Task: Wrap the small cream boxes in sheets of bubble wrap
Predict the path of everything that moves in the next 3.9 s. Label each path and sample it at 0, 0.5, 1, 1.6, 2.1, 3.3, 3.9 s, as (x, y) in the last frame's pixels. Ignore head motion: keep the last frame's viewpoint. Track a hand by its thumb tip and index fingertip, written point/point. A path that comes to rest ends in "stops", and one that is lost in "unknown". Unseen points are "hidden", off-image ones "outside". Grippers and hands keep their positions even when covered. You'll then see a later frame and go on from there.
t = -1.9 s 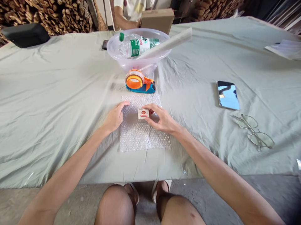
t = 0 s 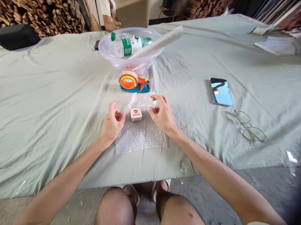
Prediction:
clear bubble wrap sheet: (140, 123) (136, 123) (136, 124) (137, 124) (136, 125) (132, 125) (133, 128)
left hand: (125, 112)/(120, 101) (127, 109)/(120, 102) (130, 112)/(125, 103) (129, 111)/(125, 105) (130, 114)/(126, 106) (116, 111)/(113, 107) (127, 115)/(132, 111)
right hand: (150, 108)/(148, 99) (142, 109)/(145, 105) (137, 114)/(133, 114) (139, 114)/(131, 107) (139, 115)/(128, 105) (135, 118)/(128, 108) (132, 121)/(131, 114)

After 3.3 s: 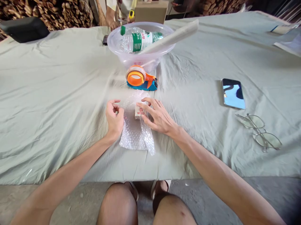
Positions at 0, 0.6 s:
left hand: (122, 108)/(119, 103) (133, 112)/(139, 108)
right hand: (141, 116)/(134, 105) (138, 118)/(137, 111)

